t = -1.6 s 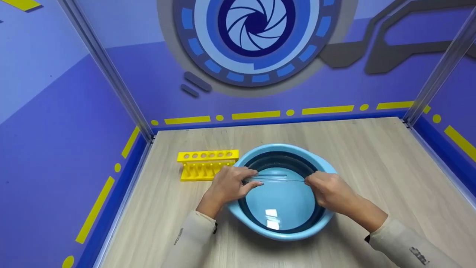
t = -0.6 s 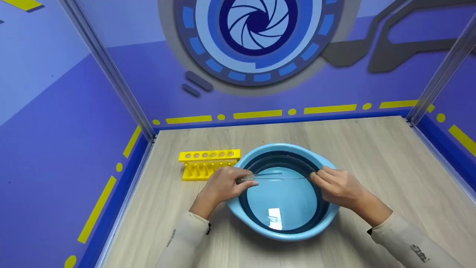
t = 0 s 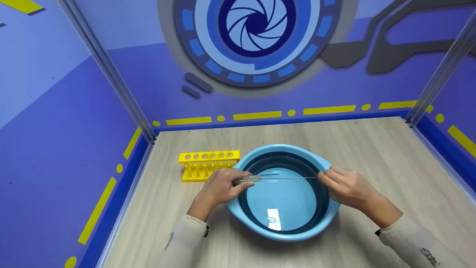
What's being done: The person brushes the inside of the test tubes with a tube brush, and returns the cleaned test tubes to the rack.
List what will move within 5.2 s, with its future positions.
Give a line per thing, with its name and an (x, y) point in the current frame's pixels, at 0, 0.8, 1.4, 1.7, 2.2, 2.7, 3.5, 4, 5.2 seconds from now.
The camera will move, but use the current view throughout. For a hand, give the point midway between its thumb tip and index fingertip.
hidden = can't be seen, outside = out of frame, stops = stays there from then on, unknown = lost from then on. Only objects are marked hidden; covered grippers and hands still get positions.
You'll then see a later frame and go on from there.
wire-handled tube brush: (278, 178) (286, 175) (292, 174) (295, 173) (295, 175) (299, 176) (301, 175) stops
clear glass test tube: (256, 177) (250, 176) (249, 174) (246, 174) (243, 176) (241, 177) (239, 175) (240, 174) (243, 176)
left hand: (256, 181) (254, 179) (252, 177) (251, 178) (246, 181) (243, 181) (239, 178) (239, 177) (245, 179)
right hand: (322, 179) (332, 178) (341, 176) (344, 177) (346, 177) (350, 179) (352, 185) (349, 186) (353, 191)

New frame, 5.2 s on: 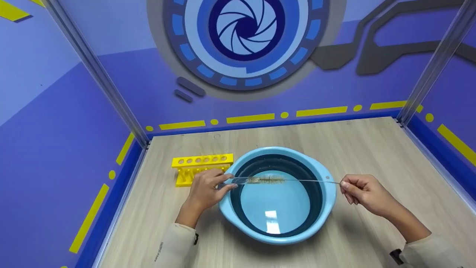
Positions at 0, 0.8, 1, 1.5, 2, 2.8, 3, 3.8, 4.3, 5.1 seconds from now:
wire-handled tube brush: (295, 180) (283, 181) (279, 182) (271, 186) (263, 185) (262, 186) (262, 186) (262, 179) (263, 187) (262, 182)
clear glass test tube: (236, 180) (247, 181) (249, 182) (254, 184) (257, 185) (257, 185) (256, 186) (258, 179) (259, 187) (257, 180)
left hand: (238, 183) (247, 183) (251, 184) (255, 186) (258, 188) (258, 187) (258, 189) (257, 181) (259, 188) (258, 180)
right hand: (344, 192) (329, 193) (325, 194) (313, 197) (303, 194) (297, 193) (300, 194) (301, 182) (300, 196) (297, 195)

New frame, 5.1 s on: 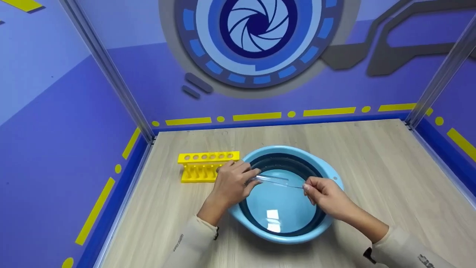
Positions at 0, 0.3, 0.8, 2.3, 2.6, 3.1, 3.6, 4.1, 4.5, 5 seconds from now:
wire-handled tube brush: (269, 181) (271, 185) (268, 179) (271, 185) (269, 187) (271, 189) (275, 190) (280, 188) (285, 189) (300, 186)
clear glass test tube: (265, 179) (267, 185) (265, 178) (264, 185) (262, 187) (261, 187) (254, 189) (247, 187) (243, 186) (240, 184)
left hand: (265, 178) (269, 184) (265, 177) (263, 189) (261, 192) (260, 192) (253, 192) (248, 192) (243, 191) (242, 190)
right hand: (305, 195) (306, 195) (304, 193) (307, 192) (306, 194) (310, 197) (317, 196) (323, 196) (330, 196) (346, 193)

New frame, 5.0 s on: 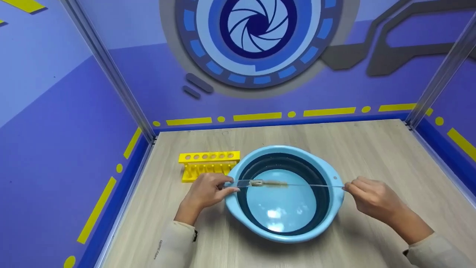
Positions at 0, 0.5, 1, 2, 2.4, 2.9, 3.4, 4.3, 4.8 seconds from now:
wire-handled tube brush: (299, 185) (314, 178) (305, 181) (290, 183) stops
clear glass test tube: (239, 184) (229, 180) (230, 180) (192, 165) (189, 159) (193, 152) (196, 144) (201, 150) (202, 151)
left hand: (241, 189) (231, 186) (231, 185) (204, 165) (200, 158) (204, 153) (205, 147) (208, 152) (209, 153)
right hand: (345, 192) (361, 188) (347, 190) (321, 180) stops

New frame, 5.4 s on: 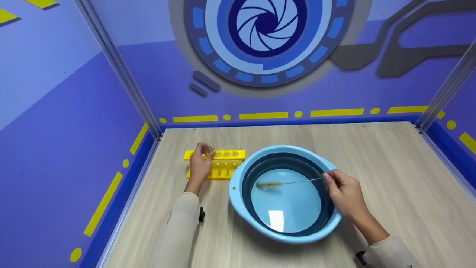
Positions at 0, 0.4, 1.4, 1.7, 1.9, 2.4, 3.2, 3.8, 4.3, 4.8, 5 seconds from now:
wire-handled tube brush: (292, 182) (293, 182) (292, 182) (292, 182) (295, 183) (305, 178) (311, 178) (315, 174) stops
clear glass test tube: hidden hidden (200, 145) (200, 145) (200, 145) (200, 145) (202, 143) (205, 140) (209, 137) (226, 155) (233, 162)
left hand: (216, 153) (216, 154) (215, 153) (215, 153) (214, 150) (207, 147) (220, 137) (217, 132) (214, 125) (246, 149) (255, 157)
right hand: (326, 181) (326, 181) (326, 181) (326, 181) (330, 180) (348, 176) (356, 179) (360, 179) (359, 175) stops

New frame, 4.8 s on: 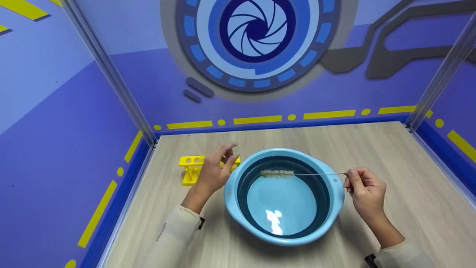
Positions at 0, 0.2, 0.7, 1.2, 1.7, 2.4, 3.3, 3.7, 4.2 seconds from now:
wire-handled tube brush: (306, 174) (306, 174) (308, 170) (313, 168) (311, 170) (302, 174) (293, 173) (288, 174) (286, 171)
clear glass test tube: (221, 159) (228, 166) (242, 173) (241, 170) (240, 173) (234, 177) (237, 174) stops
left hand: (240, 153) (250, 160) (265, 170) (262, 167) (263, 170) (267, 176) (268, 171) stops
right hand: (349, 176) (351, 176) (355, 174) (362, 173) (359, 173) (345, 173) (337, 174) (333, 175) (330, 174)

